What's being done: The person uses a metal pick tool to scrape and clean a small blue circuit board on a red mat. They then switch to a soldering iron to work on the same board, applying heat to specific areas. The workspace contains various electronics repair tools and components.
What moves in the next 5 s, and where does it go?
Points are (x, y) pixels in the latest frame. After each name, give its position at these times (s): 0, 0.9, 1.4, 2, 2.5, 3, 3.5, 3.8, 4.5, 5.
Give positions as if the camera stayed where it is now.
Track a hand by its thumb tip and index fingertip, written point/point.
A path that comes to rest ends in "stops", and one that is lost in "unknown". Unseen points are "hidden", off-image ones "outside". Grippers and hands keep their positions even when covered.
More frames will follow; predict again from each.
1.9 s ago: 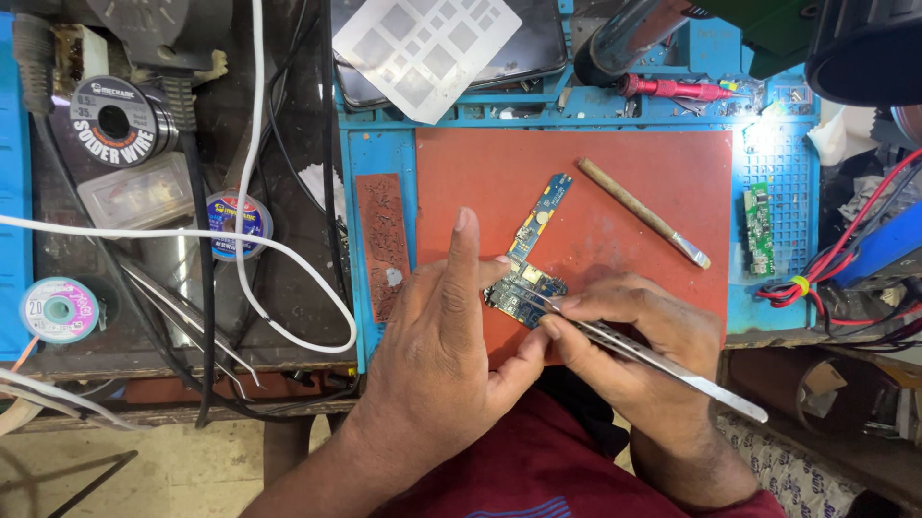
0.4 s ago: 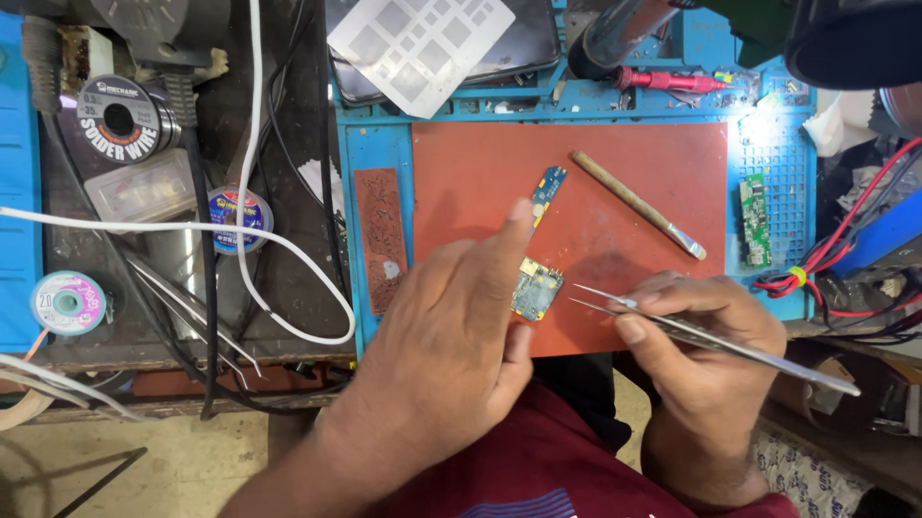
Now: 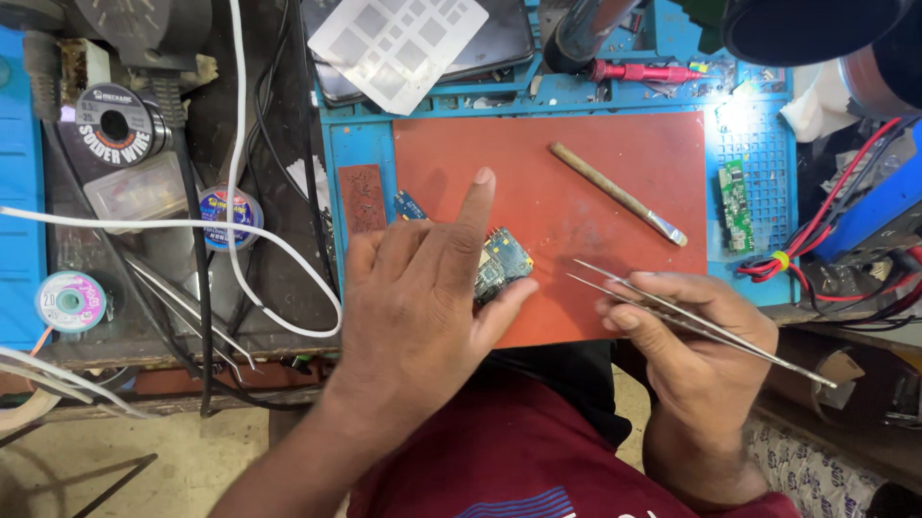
metal tweezers: (702, 325) (635, 363) (648, 355) stops
left hand: (531, 291)/(491, 172) (510, 318)/(471, 211) stops
right hand: (625, 308)/(641, 279) (546, 314)/(564, 304) (558, 306)/(577, 293) (560, 306)/(579, 293) (558, 307)/(577, 294) (554, 311)/(573, 298) stops

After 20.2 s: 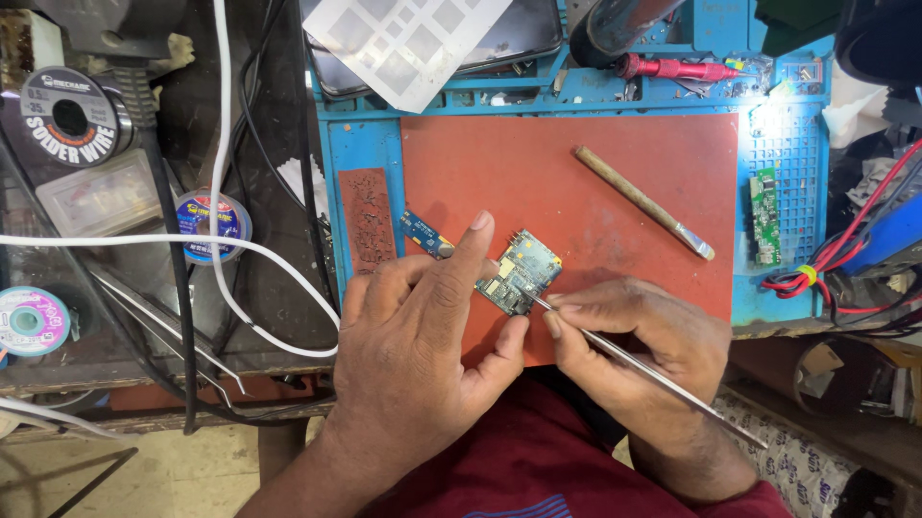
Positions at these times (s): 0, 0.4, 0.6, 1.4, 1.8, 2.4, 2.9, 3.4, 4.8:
small blue circuit board: (506, 276) (506, 275) (506, 274) (507, 276) (506, 275) (505, 275) (507, 275) (507, 275) (491, 262)
metal tweezers: (644, 368) (652, 364) (654, 362) (651, 367) (651, 366) (650, 361) (651, 364) (651, 358) (698, 422)
left hand: (517, 328)/(479, 218) (516, 327)/(479, 217) (518, 327)/(482, 218) (518, 327)/(478, 219) (522, 326)/(482, 218) (519, 326)/(481, 219) (521, 325)/(483, 220) (520, 324)/(482, 220) (572, 419)/(568, 397)
right hand: (556, 316)/(574, 305) (562, 311)/(581, 301) (561, 313)/(576, 300) (556, 315)/(575, 304) (556, 315)/(575, 304) (560, 312)/(574, 301) (557, 314)/(575, 303) (565, 309)/(578, 296) (600, 402)/(617, 402)

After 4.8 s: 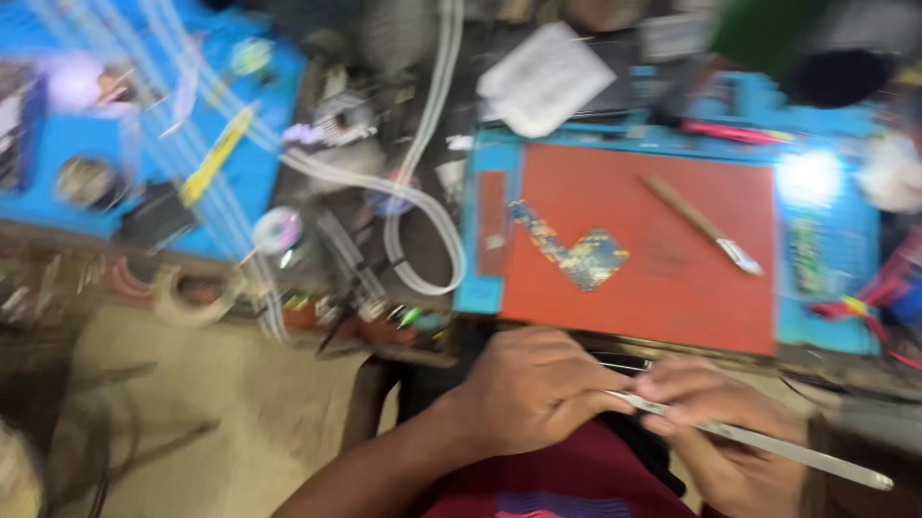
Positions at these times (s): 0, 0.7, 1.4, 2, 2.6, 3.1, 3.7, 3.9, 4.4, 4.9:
metal tweezers: (749, 436) (713, 417) (701, 454) (710, 464) (667, 452) (710, 401) (676, 230) (683, 239) stops
orange-handled soldering iron: hidden outside outside outside outside outside outside outside (647, 221) outside
left hand: (628, 407)/(626, 385) (591, 405)/(594, 379) (585, 464)/(574, 423) (541, 460)/(530, 433) (537, 450)/(521, 429) (569, 382)/(574, 375) outside outside (602, 294)/(607, 295) (490, 320)/(480, 306)
right hand: (657, 420)/(673, 418) (682, 420)/(705, 410) (683, 470)/(683, 458) (626, 469)/(636, 472) (614, 465)/(625, 465) (631, 398)/(648, 387) (643, 267)/(657, 246) (628, 297)/(643, 290) (585, 245)/(642, 200) outside

